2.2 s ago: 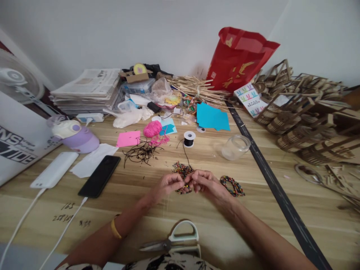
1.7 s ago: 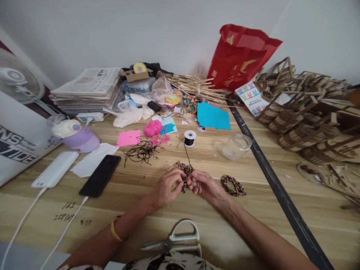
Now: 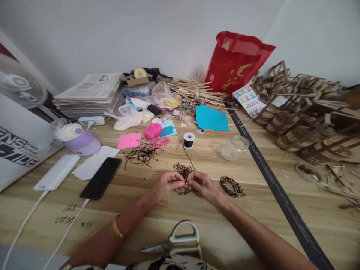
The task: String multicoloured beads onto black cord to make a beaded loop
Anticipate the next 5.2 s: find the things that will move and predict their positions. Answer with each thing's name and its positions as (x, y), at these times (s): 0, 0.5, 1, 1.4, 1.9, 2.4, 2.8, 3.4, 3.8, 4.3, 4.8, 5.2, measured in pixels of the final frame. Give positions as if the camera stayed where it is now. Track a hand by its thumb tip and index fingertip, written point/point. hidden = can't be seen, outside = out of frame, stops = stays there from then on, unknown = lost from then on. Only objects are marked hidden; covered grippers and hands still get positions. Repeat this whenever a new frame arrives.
left hand: (186, 185)/(184, 184) (186, 186)/(186, 184) (185, 184)/(184, 183) (184, 182)/(183, 183) (184, 184)/(183, 186) (183, 186)/(184, 188) (184, 185)/(181, 187) (185, 188)/(180, 189) (183, 189)/(182, 192) (185, 190)/(182, 190) stops
right hand: (187, 181)/(189, 184) (186, 181)/(188, 184) (187, 181)/(188, 185) (188, 180)/(189, 183) (188, 184)/(188, 187) (184, 186)/(184, 188) (191, 182)/(186, 183) (185, 186)/(184, 190) (186, 187)/(185, 192) (185, 187)/(185, 191) (186, 186)/(185, 190) (185, 188)/(182, 193)

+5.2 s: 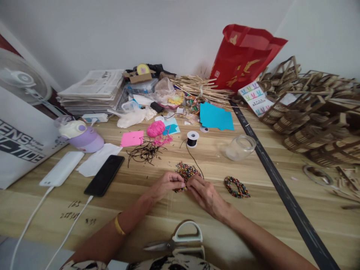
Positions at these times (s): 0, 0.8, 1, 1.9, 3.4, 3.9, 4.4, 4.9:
right hand: (189, 188)/(186, 193) (192, 184)/(187, 181) (192, 182)/(187, 173) (189, 187)/(190, 190) (190, 184)/(189, 185) (190, 183)/(190, 186) (191, 180)/(192, 183) (189, 182)/(190, 185)

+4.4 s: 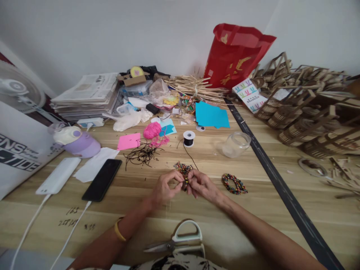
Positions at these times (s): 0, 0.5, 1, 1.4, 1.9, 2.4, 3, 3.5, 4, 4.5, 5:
black cord strung with multicoloured beads: (184, 186) (184, 188) (185, 188) (185, 189) (185, 190) (186, 189) (184, 187) (183, 186) (174, 176) (181, 172) (189, 165)
left hand: (183, 184)/(181, 185) (186, 182)/(184, 187) (185, 184)/(183, 189) (185, 186)/(184, 190) (186, 187)/(182, 193) (188, 187)/(183, 194) (186, 181)/(182, 186) (184, 180)/(182, 186) (174, 172)/(172, 177) (180, 168)/(179, 174) (186, 162)/(185, 168)
right hand: (188, 179)/(190, 182) (186, 182)/(187, 184) (188, 185)/(186, 186) (188, 186)/(189, 190) (188, 188)/(190, 191) (189, 186)/(189, 190) (195, 171)/(193, 173) (192, 175)/(189, 174) (202, 165)/(199, 164) (197, 179)/(199, 162) (183, 184)/(189, 161)

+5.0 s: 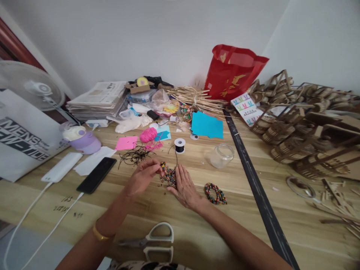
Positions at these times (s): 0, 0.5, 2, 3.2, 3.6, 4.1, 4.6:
black cord strung with multicoloured beads: (163, 169) (158, 168) (162, 175) (162, 180) (164, 173) (161, 174) (158, 171)
left hand: (160, 166)/(160, 171) (156, 167)/(157, 170) (163, 175)/(163, 180) (160, 168)/(158, 180) (158, 171)/(159, 178) (164, 178)/(165, 174) (158, 173)/(156, 173)
right hand: (166, 188)/(175, 167) (160, 186)/(169, 168) (166, 177)/(164, 174) (171, 176)/(168, 178) (170, 172)/(167, 172) (167, 172)/(168, 171) (161, 175)/(164, 170)

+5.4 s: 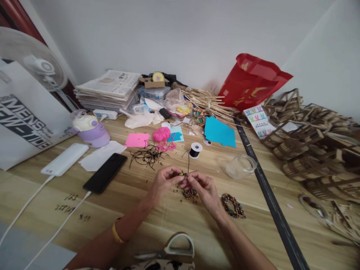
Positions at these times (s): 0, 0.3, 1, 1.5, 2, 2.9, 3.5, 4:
black cord strung with multicoloured beads: (183, 175) (182, 176) (168, 178) (167, 178) (169, 176) (175, 182) stops
white-handled scissors: (166, 254) (166, 254) (165, 252) (175, 240) (186, 201) (185, 186) stops
left hand: (185, 179)/(181, 175) (184, 178)/(182, 175) (177, 171)/(175, 170) (176, 171)/(173, 169) (174, 168)/(172, 168) (181, 176)/(181, 175) (182, 177)/(182, 176) (184, 176)/(183, 174)
right hand: (189, 178)/(185, 181) (189, 178)/(186, 182) (172, 262)/(169, 244) (188, 246)/(181, 238) (183, 220)/(181, 197) (181, 198)/(185, 180) (185, 195)/(185, 180) (186, 195)/(186, 180)

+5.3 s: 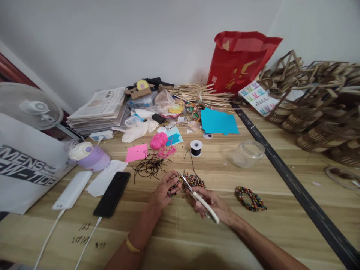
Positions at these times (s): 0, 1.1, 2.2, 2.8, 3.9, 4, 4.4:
black cord strung with multicoloured beads: (174, 188) (174, 189) (174, 191) (173, 191) (166, 178) (171, 181) (182, 186)
white-handled scissors: (194, 194) (193, 193) (194, 194) (194, 193) (177, 200) (175, 206) (175, 215)
left hand: (179, 178)/(178, 177) (179, 180)/(178, 178) (181, 182)/(181, 181) (179, 181)/(179, 180) (166, 176)/(165, 173) (170, 178)/(169, 175) (187, 185)/(185, 185)
right hand: (195, 204)/(188, 194) (192, 206)/(189, 190) (194, 205)/(189, 189) (194, 201)/(188, 191) (183, 202)/(177, 198) (182, 208)/(174, 205) (181, 218)/(183, 215)

